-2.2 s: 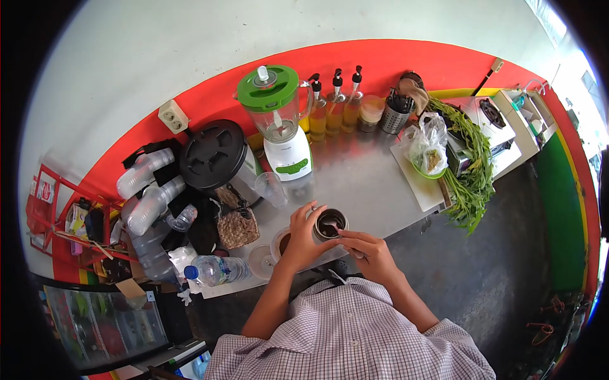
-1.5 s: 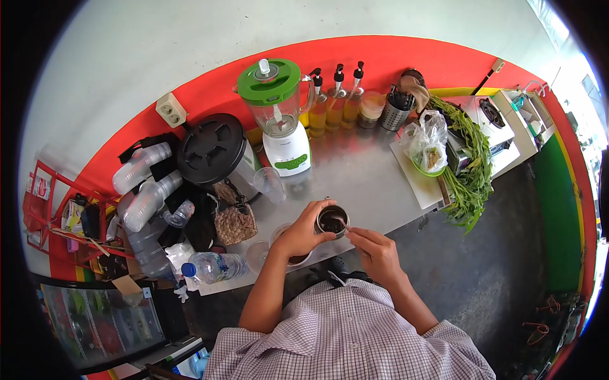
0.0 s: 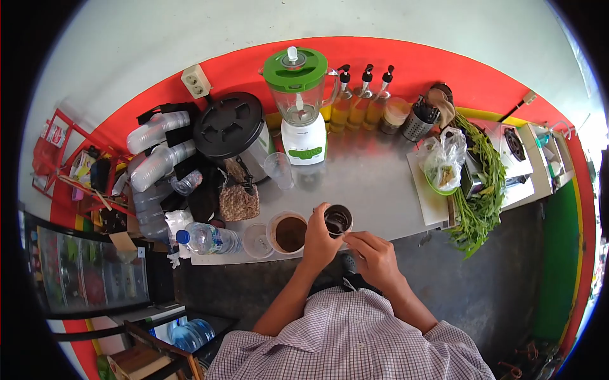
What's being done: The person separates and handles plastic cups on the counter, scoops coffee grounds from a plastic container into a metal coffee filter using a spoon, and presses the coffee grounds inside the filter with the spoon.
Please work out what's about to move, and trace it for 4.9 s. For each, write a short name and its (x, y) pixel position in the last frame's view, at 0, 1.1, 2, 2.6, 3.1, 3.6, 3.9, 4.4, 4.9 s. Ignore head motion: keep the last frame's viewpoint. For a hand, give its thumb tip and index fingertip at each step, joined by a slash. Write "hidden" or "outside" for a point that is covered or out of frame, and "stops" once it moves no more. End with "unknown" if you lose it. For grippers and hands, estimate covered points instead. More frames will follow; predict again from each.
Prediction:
small metal cup with dark coffee: (337, 219) (336, 219) (348, 224) (359, 232) (360, 232) (360, 233) (359, 233) (364, 235) (358, 237)
metal spoon: (344, 235) (356, 240) (369, 227) (384, 225) (386, 224) (384, 225) (382, 215) (382, 210) (375, 210)
left hand: (349, 231)/(329, 203) (352, 222)/(324, 208) (359, 236)/(352, 207) (362, 246)/(361, 216) (365, 244)/(360, 216) (365, 245)/(360, 216) (367, 245)/(360, 215) (371, 245)/(364, 217) (366, 247)/(356, 219)
right hand: (351, 249)/(347, 240) (367, 251)/(358, 243) (370, 230)/(368, 225) (382, 222)/(381, 223) (390, 222)/(383, 223) (386, 220)/(382, 221) (390, 204)/(386, 206) (382, 205)/(379, 208) (371, 210)/(370, 214)

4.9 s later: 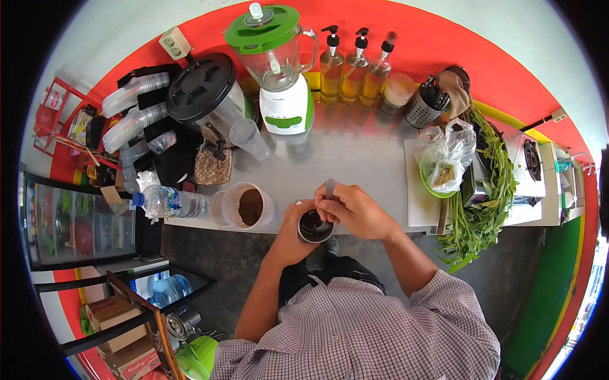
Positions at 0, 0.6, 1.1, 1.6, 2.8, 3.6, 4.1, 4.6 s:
small metal cup with dark coffee: (315, 227) (307, 218) (311, 216) (313, 214) (310, 211) (298, 209) stops
metal spoon: (327, 202) (337, 216) (341, 208) (329, 231) (320, 227) (315, 218) (303, 227) (302, 233)
left hand: (323, 239)/(316, 206) (316, 234)/(305, 200) (320, 231)/(309, 198) (324, 226)/(310, 195) (321, 224)/(303, 195) (317, 219)/(288, 194) stops
right hand: (322, 201)/(321, 206) (347, 208)/(341, 207) (346, 201)/(343, 198) (323, 236)/(324, 231) (319, 230)/(316, 226) (315, 222)/(313, 216) (306, 235)/(301, 234) (297, 242)/(295, 238)

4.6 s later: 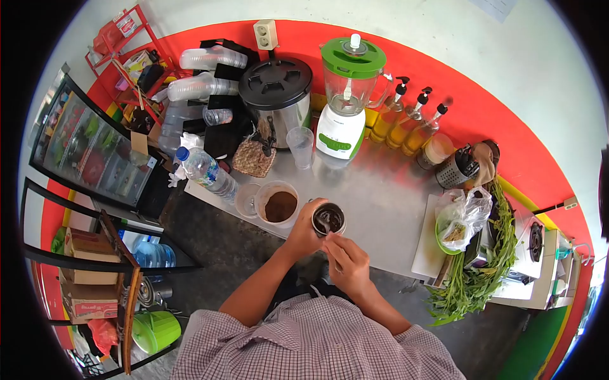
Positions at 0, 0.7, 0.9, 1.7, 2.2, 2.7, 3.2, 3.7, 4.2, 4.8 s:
small metal cup with dark coffee: (328, 219) (337, 230) (339, 219) (335, 199) (336, 200) (336, 199) (327, 200) (334, 202) stops
metal spoon: (331, 240) (350, 241) (342, 243) (335, 212) (327, 213) (338, 214) (325, 213) (336, 218) (327, 218) (330, 211)
left hand: (338, 236)/(325, 202) (345, 246)/(336, 211) (346, 234)/(334, 202) (341, 213)/(337, 180) (342, 216)/(340, 184) (337, 218)/(341, 184) (316, 218)/(342, 193) (316, 216)/(348, 197) (319, 224)/(338, 194) (327, 221)/(332, 187)
right hand: (323, 247)/(325, 242) (347, 246)/(349, 240) (337, 249)/(336, 245) (330, 224)/(331, 216) (321, 232)/(319, 221) (332, 229)/(333, 220) (325, 229)/(325, 220) (338, 231)/(335, 222) (326, 234)/(322, 224) (318, 233)/(320, 224)

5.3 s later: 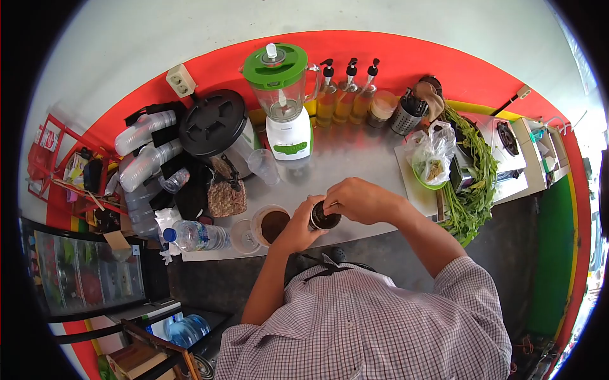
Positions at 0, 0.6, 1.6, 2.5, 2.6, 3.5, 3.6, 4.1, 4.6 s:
small metal cup with dark coffee: (324, 217) (318, 203) (321, 208) (324, 211) (323, 211) (320, 215) (318, 212) (325, 203) (328, 198)
metal spoon: (329, 208) (337, 206) (337, 211) (337, 217) (336, 221) (336, 217) (326, 219) (323, 222) (328, 211)
left hand: (327, 232)/(324, 199) (325, 219)/(315, 187) (325, 226)/(322, 195) (327, 226)/(323, 197) (327, 226)/(322, 197) (325, 229)/(316, 200) (325, 227)/(314, 197) (328, 217)/(313, 190) (327, 217)/(327, 184)
right hand: (335, 211)/(331, 212) (341, 201)/(339, 199) (335, 212)/(336, 209) (342, 218)/(340, 215) (341, 222)/(337, 220) (336, 217)/(336, 214) (328, 224)/(326, 221) (321, 230)/(317, 226) (326, 224)/(319, 215)

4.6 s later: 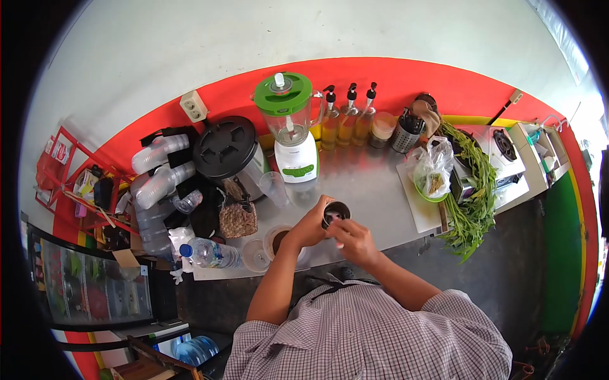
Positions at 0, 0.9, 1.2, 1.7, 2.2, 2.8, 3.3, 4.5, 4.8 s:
metal spoon: (337, 226) (347, 220) (343, 228) (353, 229) (346, 229) (342, 229) (341, 231) (339, 227) (345, 225)
left hand: (336, 233)/(334, 202) (332, 235)/(341, 207) (341, 235)/(331, 207) (348, 232)/(332, 208) (347, 231)/(328, 206) (344, 232)/(327, 206) (340, 230)/(322, 209) (340, 232)/(327, 206) (332, 238)/(332, 207)
right hand: (335, 239)/(329, 230) (347, 227)/(343, 222) (346, 237)/(343, 233) (348, 237)/(347, 231) (348, 238)/(344, 231) (348, 243)/(342, 237) (349, 244)/(340, 236) (349, 243)/(338, 232) (351, 237)/(344, 230)

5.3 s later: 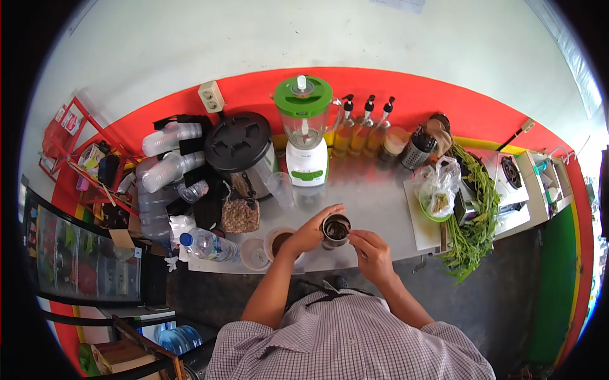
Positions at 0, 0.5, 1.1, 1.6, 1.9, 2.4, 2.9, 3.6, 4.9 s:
metal spoon: (349, 233) (349, 239) (348, 235) (347, 233) (339, 241) (338, 242) (340, 244) (345, 239) (339, 245)
left hand: (334, 233)/(342, 207) (326, 230)/(338, 210) (320, 223)/(330, 217) (326, 222)/(333, 216) (329, 219)/(333, 216) (331, 221)/(337, 220) (335, 224)/(341, 223) (332, 223)/(335, 222) (326, 232)/(334, 223)
right hand: (354, 243)/(349, 236) (351, 250)/(350, 243) (356, 252)/(351, 242) (356, 250)/(349, 239) (349, 256)/(341, 246) (350, 260)/(340, 249) (351, 261)/(342, 250) (355, 257)/(347, 246) (349, 259)/(342, 249)

